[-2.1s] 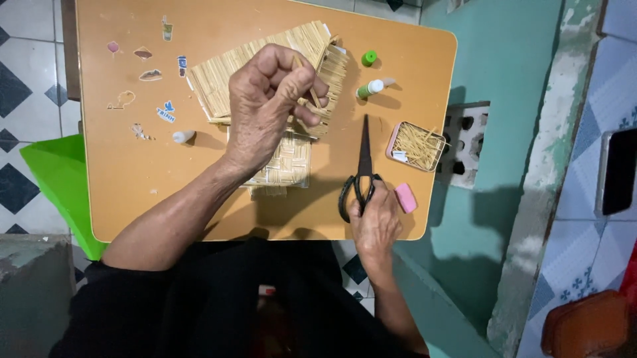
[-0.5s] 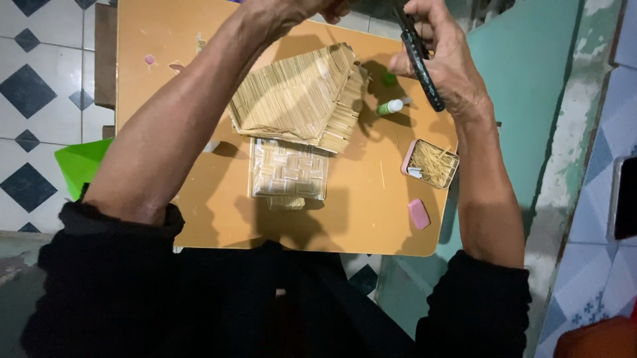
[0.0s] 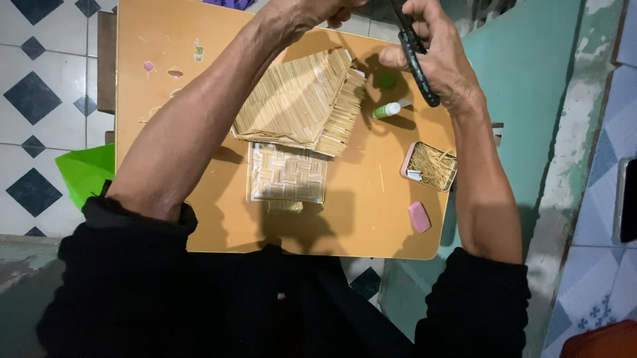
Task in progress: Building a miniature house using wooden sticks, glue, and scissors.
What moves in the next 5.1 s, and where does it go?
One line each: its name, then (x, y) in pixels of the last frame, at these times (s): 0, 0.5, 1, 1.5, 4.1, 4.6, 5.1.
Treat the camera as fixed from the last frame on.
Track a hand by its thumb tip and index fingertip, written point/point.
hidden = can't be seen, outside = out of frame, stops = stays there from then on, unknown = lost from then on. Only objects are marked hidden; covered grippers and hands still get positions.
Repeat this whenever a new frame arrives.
black scissors: (408, 42) (403, 38) (414, 57) (477, 46) (441, 52) (441, 55) (473, 142)
right hand: (386, 55)/(401, 19) (394, 57)/(392, 38) (409, 60)/(399, 53) (440, 33)/outside (421, 66)/(423, 45) (429, 66)/(423, 65) (450, 162)/(482, 127)

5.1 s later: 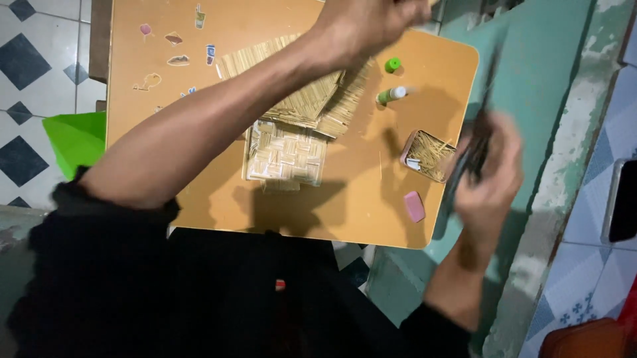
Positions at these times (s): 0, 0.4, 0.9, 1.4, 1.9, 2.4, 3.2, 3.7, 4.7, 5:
black scissors: (480, 129) (366, 197) (357, 202) stops
thin wooden stick: (432, 3) (383, 123) (343, 150) (347, 183) (353, 175) (340, 153) (300, 138) (325, 146) (369, 66) (363, 69)
green and white glue stick: (391, 95) (391, 95) (391, 95) (391, 95) (391, 95) (391, 95) (396, 96) (378, 169) (387, 100) (383, 94)
left hand: (417, 16)/(396, 21) (365, 117)/(373, 127) (332, 162)/(345, 148) (338, 191)/(350, 185) (350, 177)/(352, 167) (340, 149)/(336, 149) (298, 132)/(298, 133) (324, 142)/(326, 142) (357, 90)/(368, 78) (354, 83)/(361, 76)
right hand: (453, 150)/(488, 116) (364, 220)/(387, 207) (350, 231)/(373, 206) (371, 206)/(377, 200) (359, 176)/(363, 183) (384, 144)/(394, 142) (386, 101)/(399, 87) (371, 182)/(385, 147) (374, 98)/(396, 87) (369, 85)/(395, 76)

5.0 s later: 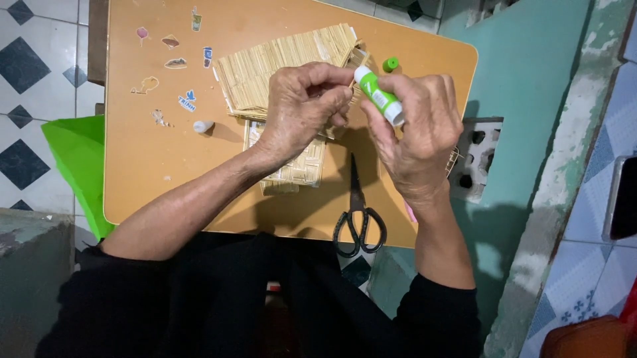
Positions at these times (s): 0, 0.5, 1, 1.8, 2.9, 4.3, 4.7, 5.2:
thin wooden stick: (359, 70) (349, 72) (345, 76) (349, 73) (349, 85) (348, 72) (348, 71) (351, 77)
green and white glue stick: (379, 95) (377, 78) (373, 80) (375, 90) (390, 88) (373, 92) stops
left hand: (350, 85)/(357, 77) (341, 81)/(348, 72) (338, 84)/(345, 79) (339, 91)/(344, 81) (338, 105)/(341, 91) (339, 94)/(340, 81) (337, 89)/(337, 81) (342, 95)/(342, 85)
right hand: (365, 86)/(391, 77) (363, 76)/(387, 67) (363, 75)/(387, 69) (370, 73)/(386, 80) (375, 79)/(396, 82) (357, 87)/(380, 87) (360, 89)/(381, 90) (362, 90)/(384, 90)

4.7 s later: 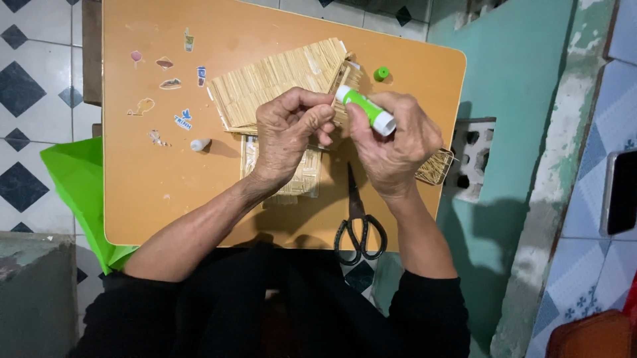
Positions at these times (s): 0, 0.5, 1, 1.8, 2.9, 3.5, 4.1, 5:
thin wooden stick: (340, 87) (344, 94) (341, 92) (351, 107) (318, 153) (319, 145) (346, 151) (366, 164)
green and white glue stick: (365, 109) (370, 108) (360, 118) (415, 69) (393, 115) stops
left hand: (330, 106)/(330, 97) (335, 111)/(335, 101) (334, 110)/(333, 100) (338, 128)/(339, 119) (307, 167)/(308, 159) (310, 159)/(299, 138) (333, 165)/(325, 143) (343, 177)/(341, 162)
right hand: (352, 106)/(373, 105) (354, 105)/(376, 105) (349, 108)/(368, 109) (417, 71)/(424, 63) (379, 122)/(394, 110) (408, 136)/(420, 129) (343, 163)/(339, 161) (356, 178)/(353, 182)

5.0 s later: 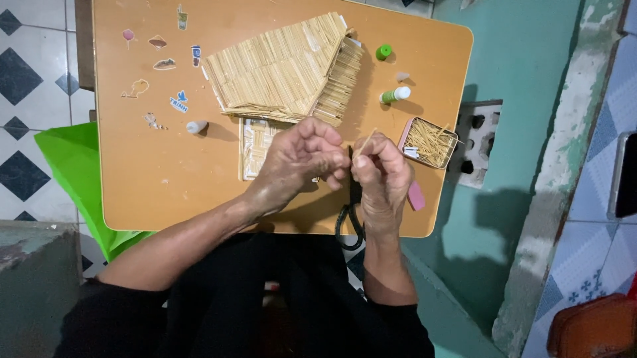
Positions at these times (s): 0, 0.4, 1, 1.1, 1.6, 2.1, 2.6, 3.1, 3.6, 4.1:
thin wooden stick: (366, 142) (348, 159) (328, 176) (330, 183) (327, 161) (323, 145) (321, 144) hidden hidden hidden
left hand: (343, 156)/(341, 141) (312, 153)/(314, 147) (242, 168)/(253, 173) (200, 157)/(213, 154) (284, 172)/(295, 167) (295, 182)/(314, 160) (299, 181)/(319, 161) (293, 188)/(318, 153) (290, 174)/(319, 152) (298, 176)/(317, 147)
right hand: (355, 156)/(353, 162) (340, 176)/(341, 176) (332, 190)/(333, 189) (333, 195)/(334, 193) (333, 172)/(334, 171) (324, 155)/(325, 158) (318, 156)/(320, 160) (318, 154)/(321, 157) (320, 157)/(320, 158) (330, 152)/(324, 152)

